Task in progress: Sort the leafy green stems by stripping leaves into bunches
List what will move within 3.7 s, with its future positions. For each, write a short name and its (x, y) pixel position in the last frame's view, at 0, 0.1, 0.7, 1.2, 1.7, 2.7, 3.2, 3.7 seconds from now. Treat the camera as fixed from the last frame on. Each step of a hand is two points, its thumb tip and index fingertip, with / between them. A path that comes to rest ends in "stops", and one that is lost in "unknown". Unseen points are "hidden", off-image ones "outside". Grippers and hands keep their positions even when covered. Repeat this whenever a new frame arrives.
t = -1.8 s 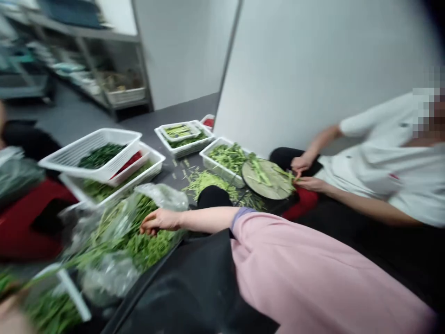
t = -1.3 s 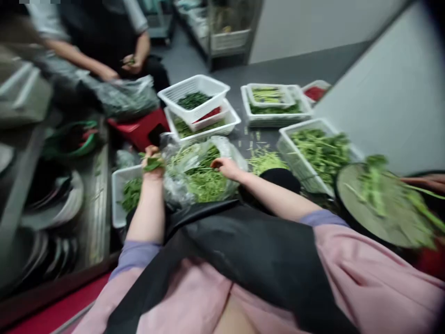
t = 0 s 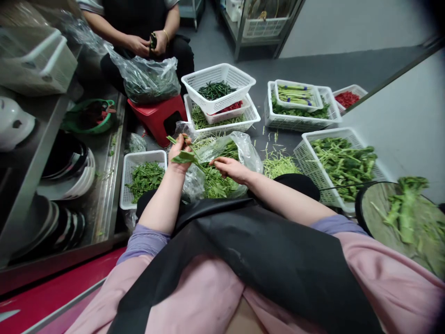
leafy green stem: (189, 158) (190, 159) (200, 161) (211, 156) (208, 159) (204, 168) (209, 163) (245, 178)
left hand: (181, 134)/(185, 135) (184, 136)/(188, 137) (186, 138)/(188, 142) (199, 139)/(200, 145) (202, 143)/(204, 146) (185, 140)/(188, 142) (195, 142)/(199, 141) (191, 135)/(195, 136)
right hand: (214, 165)/(213, 167) (209, 170)/(209, 171) (218, 165)/(223, 165) (232, 151)/(231, 154) (208, 166)/(207, 167) (215, 173)/(218, 175) unknown

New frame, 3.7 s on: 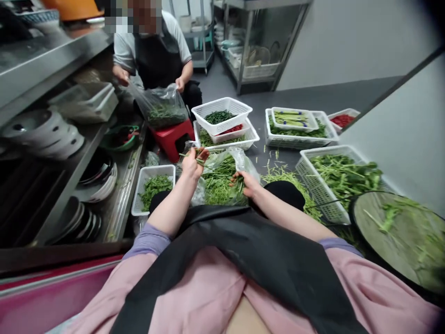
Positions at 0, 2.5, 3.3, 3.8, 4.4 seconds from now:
left hand: (192, 148)/(195, 148) (223, 185)/(211, 177) (218, 194)/(217, 189) (202, 191)/(205, 189) (198, 193)/(203, 190)
right hand: (229, 169)/(232, 175) (236, 173)/(238, 174) (188, 169)/(188, 170) (229, 201)/(226, 200) (222, 200)/(217, 197)

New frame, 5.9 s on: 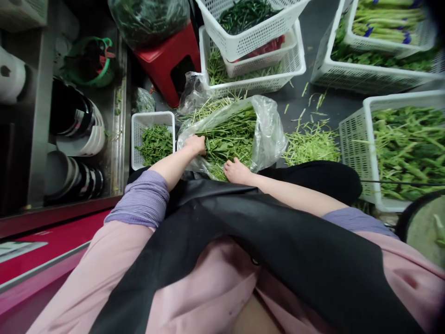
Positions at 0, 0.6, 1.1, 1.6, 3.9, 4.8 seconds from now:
large bunch of leafy green stems: (228, 137) (231, 146) (225, 147) (226, 140) (244, 128) (197, 106)
rubber band: hidden hidden hidden hidden (202, 90) (130, 54)
left hand: (205, 156)/(202, 143) (215, 158)/(221, 151) (205, 156)/(200, 144) (202, 157)/(199, 144) (200, 96)/(180, 83) (128, 56)/(89, 4)
right hand: (225, 173)/(225, 172) (235, 179)/(232, 176) (234, 172)/(233, 171) (219, 170)/(211, 165) (246, 150)/(250, 151) (243, 153)/(240, 152)

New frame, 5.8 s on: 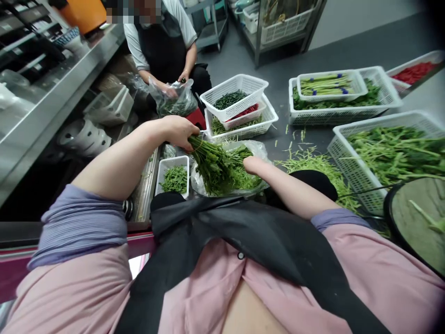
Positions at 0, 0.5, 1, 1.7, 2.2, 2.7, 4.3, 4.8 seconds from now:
large bunch of leafy green stems: (212, 161) (213, 159) (222, 151) (232, 155) (248, 138) (259, 118) (208, 132) (202, 151)
rubber band: (198, 145) (207, 136) (217, 126) (232, 119) (227, 114) (221, 108) hidden hidden
left hand: (191, 152)/(196, 142) (204, 140)/(206, 134) (212, 131)/(210, 131) (228, 127)/(229, 126) (232, 109)/(234, 105) (229, 98)/(231, 102) (215, 180)/(217, 177) (225, 185)/(232, 179)

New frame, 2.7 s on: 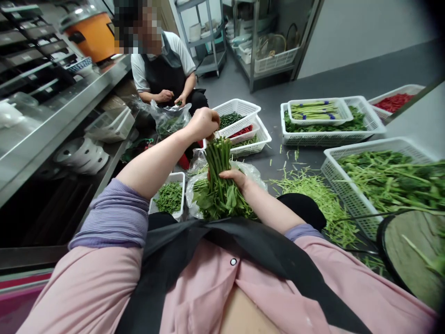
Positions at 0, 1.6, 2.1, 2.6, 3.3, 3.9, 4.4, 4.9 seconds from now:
large bunch of leafy green stems: (221, 178) (195, 162) (189, 178) (204, 175) (214, 173) (224, 188) stops
left hand: (220, 127)/(222, 130) (209, 200)/(211, 196) (219, 205)/(227, 198) (198, 188)/(200, 188) (212, 198)/(212, 193) (211, 186)/(211, 182) (208, 172)/(208, 169) (212, 185)/(212, 181)
right hand: (220, 173)/(211, 172) (205, 158)/(206, 150) (208, 175)/(205, 162) (214, 192)/(210, 186) (221, 196)/(211, 179) (228, 210)/(226, 208) (233, 214)/(231, 214) (219, 183)/(217, 177)

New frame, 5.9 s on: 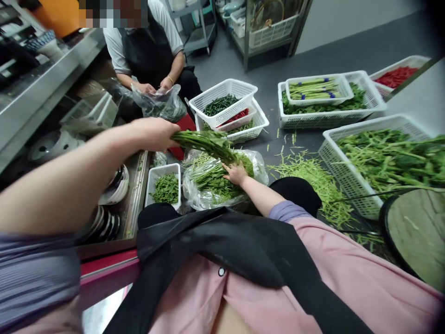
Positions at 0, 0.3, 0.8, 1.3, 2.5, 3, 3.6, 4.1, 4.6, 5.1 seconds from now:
small bunch of leafy green stems: (205, 142) (138, 103) (186, 112) (220, 169) (220, 167) (212, 163) (202, 162) (204, 162) (198, 159) (185, 150)
thin green stalk: hidden hidden hidden hidden hidden hidden hidden hidden (249, 145) (243, 157)
left hand: (179, 146)/(172, 142) (75, 119)/(67, 111) (167, 172)/(164, 176) (210, 198)/(205, 195) (209, 197)/(210, 198) (203, 190)/(204, 189) (192, 188)/(196, 190) (190, 189)/(195, 191) (184, 187)/(187, 191) (175, 190)/(179, 193)
right hand: (223, 175)/(223, 163) (223, 173)/(223, 161) (219, 178)/(219, 173) (215, 188)/(220, 184) (218, 181)/(219, 180) (221, 183)/(223, 179) (219, 174)/(223, 173) (224, 170)/(225, 170) (262, 138)/(260, 137) (255, 161)/(252, 160)

